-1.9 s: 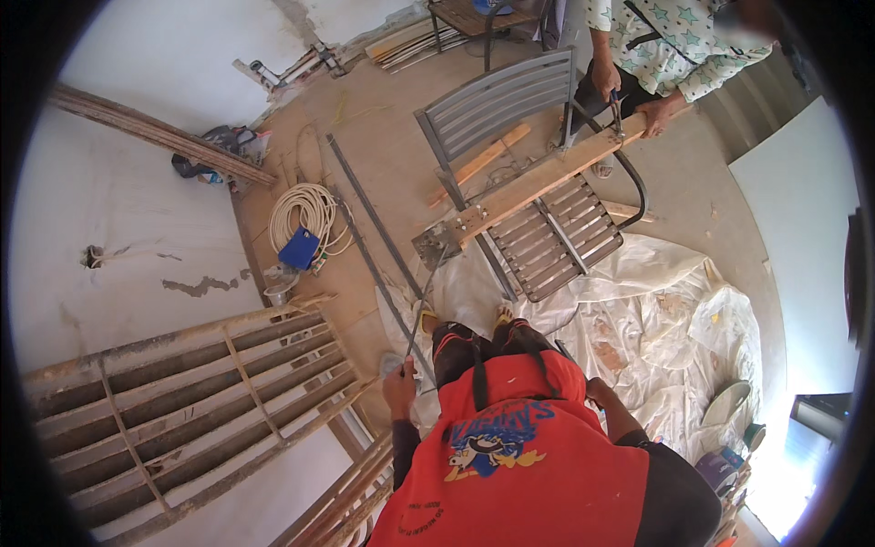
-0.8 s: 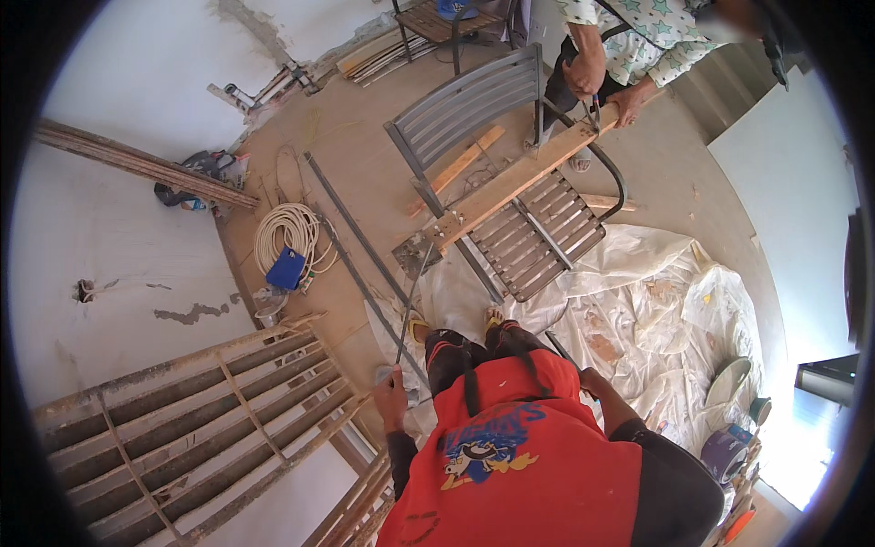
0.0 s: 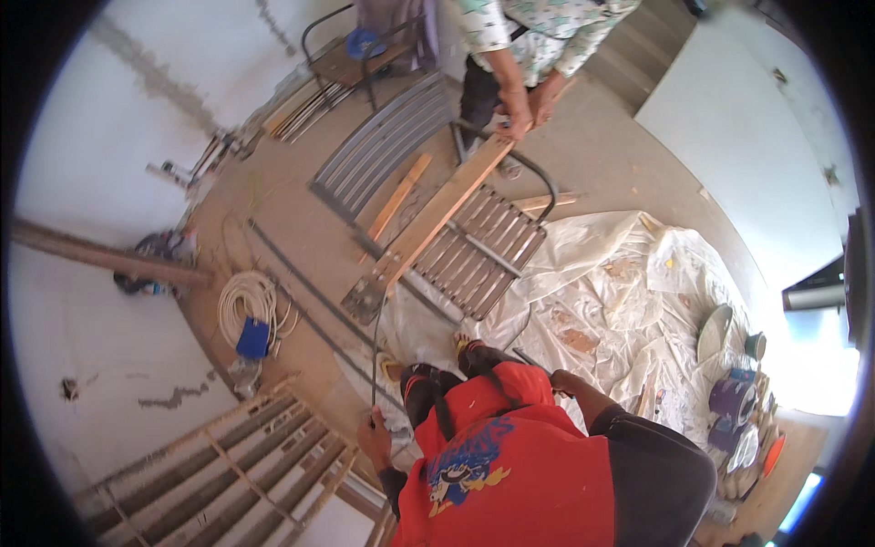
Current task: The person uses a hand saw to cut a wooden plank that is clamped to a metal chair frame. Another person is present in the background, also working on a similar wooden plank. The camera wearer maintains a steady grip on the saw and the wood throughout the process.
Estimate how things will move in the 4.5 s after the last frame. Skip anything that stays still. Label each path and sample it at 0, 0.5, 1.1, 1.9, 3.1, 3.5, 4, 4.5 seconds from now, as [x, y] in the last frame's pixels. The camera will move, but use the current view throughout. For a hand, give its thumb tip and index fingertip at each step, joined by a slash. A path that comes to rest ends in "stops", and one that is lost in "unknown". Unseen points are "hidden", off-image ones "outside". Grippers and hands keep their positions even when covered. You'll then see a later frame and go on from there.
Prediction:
thin steel rod: [376, 345] [376, 341] [370, 353] [375, 349] [384, 342] [385, 345] [389, 342] [413, 317]
left hand: [375, 409]/[379, 417] [374, 397]/[381, 408] [372, 408]/[380, 419] [378, 409]/[384, 416] [381, 403]/[387, 412] [383, 406]/[389, 414] [385, 404]/[390, 414] [397, 382]/[396, 391]
right hand: [547, 394]/[547, 387] [546, 382]/[558, 387] [548, 385]/[558, 388] [549, 386]/[553, 384] [545, 383]/[542, 375] [542, 378]/[547, 375] [542, 387]/[546, 381] [539, 372]/[549, 379]

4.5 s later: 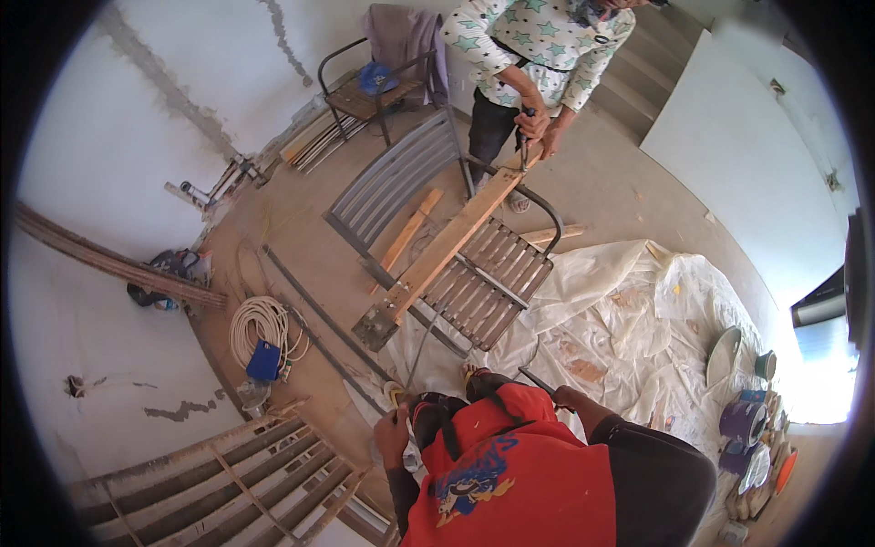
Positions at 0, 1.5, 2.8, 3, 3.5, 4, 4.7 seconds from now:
thin steel rod: [421, 345] [422, 351] [412, 359] [412, 362] [419, 365] [379, 367] [372, 321]
left hand: [404, 406]/[403, 415] [402, 418]/[405, 422] [402, 419]/[402, 426] [402, 419]/[402, 425] [407, 418]/[408, 425] [366, 413]/[368, 421] [346, 360]/[344, 368]
right hand: [544, 400]/[554, 406] [548, 411]/[553, 406] [541, 407]/[555, 411] [541, 410]/[553, 410] [545, 413]/[553, 410] [548, 407]/[560, 409] [534, 432]/[547, 440]

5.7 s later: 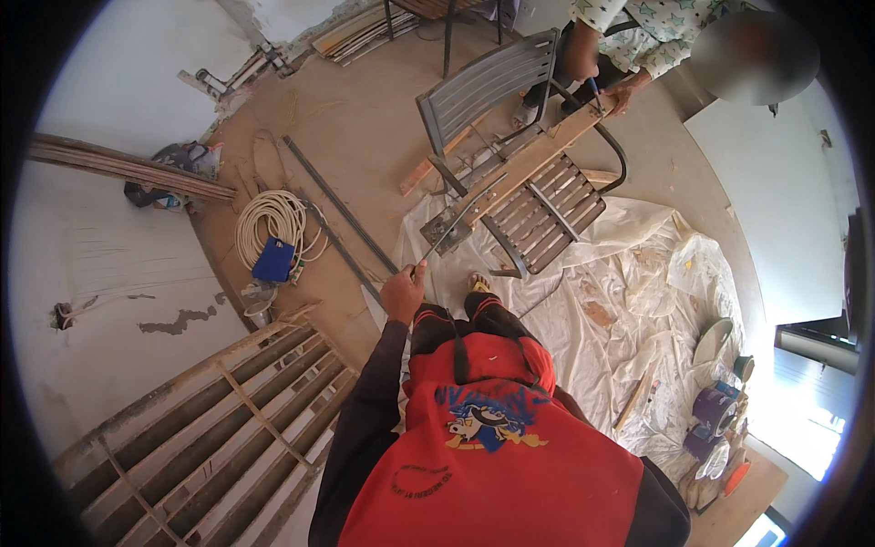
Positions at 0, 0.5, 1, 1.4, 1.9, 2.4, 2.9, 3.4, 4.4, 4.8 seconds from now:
blue metal bending lever: hidden [573, 324] [582, 306] [576, 309] [569, 313] [574, 304] [569, 253] [557, 240] [546, 251] [534, 257]
left hand: [423, 264]/[413, 274] [425, 266]/[411, 275] [431, 253]/[417, 266] [419, 262]/[406, 279] [417, 259]/[401, 269] [419, 265]/[408, 275] [433, 254]/[419, 268] stops
right hand: [540, 388]/[543, 395] [572, 341]/[574, 343] [591, 325]/[591, 333] [587, 330]/[588, 336] [581, 336]/[584, 342] [590, 336]/[592, 335] [596, 287]/[588, 288] [586, 267]/[579, 270] [575, 281]/[566, 284] [554, 289]/[545, 308]

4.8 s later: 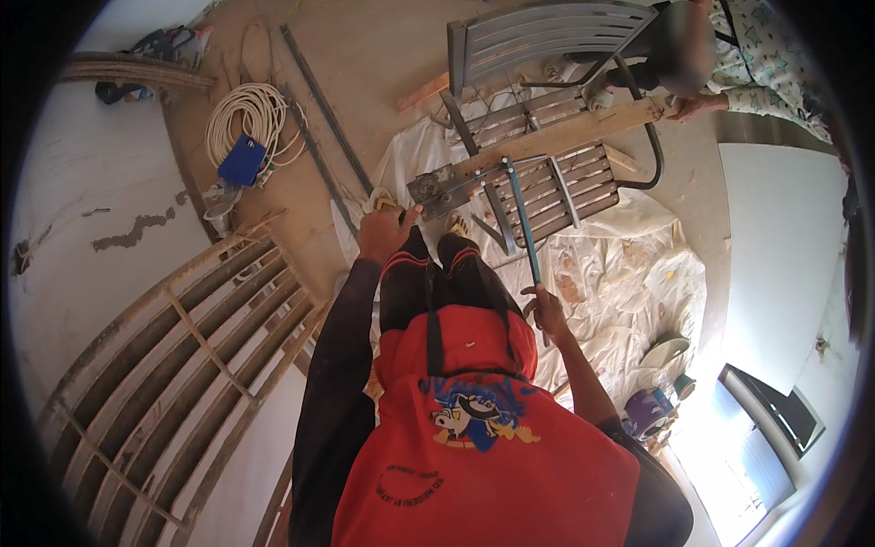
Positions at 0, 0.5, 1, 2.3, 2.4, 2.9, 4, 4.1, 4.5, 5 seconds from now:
blue metal bending lever: [529, 241] [509, 243] [506, 240] [509, 243] [512, 244] [526, 242] [510, 242] stops
left hand: [418, 211]/[402, 216] [417, 213]/[398, 224] [415, 207]/[394, 216] [405, 209]/[385, 222] [399, 212]/[380, 226] [402, 210]/[379, 227] [411, 205]/[391, 216] stops
right hand: [540, 285]/[523, 297] [510, 289]/[493, 300] [498, 297]/[491, 298] [507, 294]/[482, 302] [513, 294]/[489, 301] [536, 292]/[515, 307] [498, 294]/[478, 303] [496, 294]/[477, 301] [494, 290]/[468, 303] [489, 294]/[463, 306]

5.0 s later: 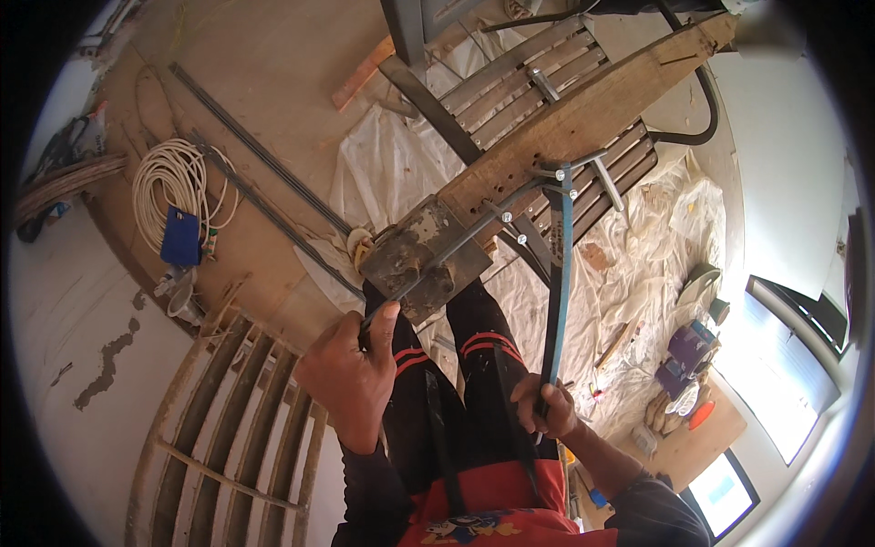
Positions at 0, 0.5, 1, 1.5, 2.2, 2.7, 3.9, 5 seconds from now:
thin steel rod: [481, 226] [479, 223] [479, 227] [477, 220] [472, 217] [473, 213] [467, 215] [478, 214]
blue metal bending lever: [561, 287] [565, 287] [568, 286] [560, 274] [551, 274] [548, 278] [534, 288] [522, 291]
left hand: [391, 303]/[363, 341] [389, 299]/[356, 343] [387, 304]/[357, 345] [379, 307]/[352, 342] [371, 300]/[340, 340] [371, 293]/[336, 338] [366, 286]/[336, 324] [352, 294]/[327, 317]
right hand: [551, 383]/[515, 399] [543, 388]/[507, 396] [548, 380]/[516, 391] [555, 370]/[520, 375] [538, 370]/[503, 373] [523, 372]/[489, 377] [475, 392]/[445, 396] [428, 396]/[403, 386]

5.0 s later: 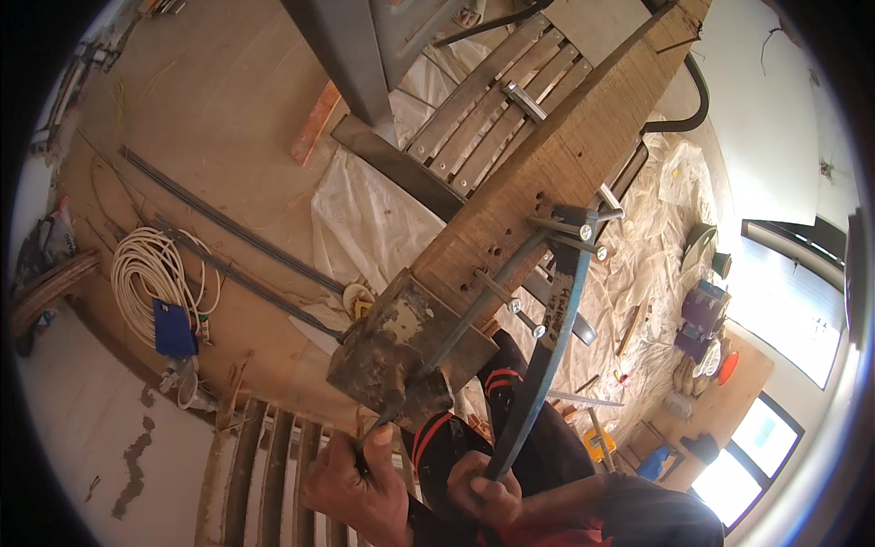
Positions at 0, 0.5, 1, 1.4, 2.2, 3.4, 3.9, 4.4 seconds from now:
thin steel rod: [492, 287] [489, 294] [451, 273] [425, 268] [432, 276] [466, 308] [437, 258] [434, 257]
blue metal bending lever: [552, 349] [549, 345] [504, 342] [478, 340] [473, 347] [486, 356] [478, 345] [474, 343]
left hand: [376, 424]/[353, 436] [381, 415]/[362, 450] [354, 423]/[343, 453] [335, 415]/[328, 455] [340, 429]/[342, 459] [375, 448]/[381, 455] [356, 413]/[338, 451] [362, 417]/[335, 454]
right hand: [479, 482]/[450, 475] [466, 466]/[442, 454] [467, 471]/[443, 455] [443, 461]/[419, 453] [400, 485]/[388, 461] [396, 455]/[388, 440] [446, 466]/[433, 453] [467, 458]/[458, 445]

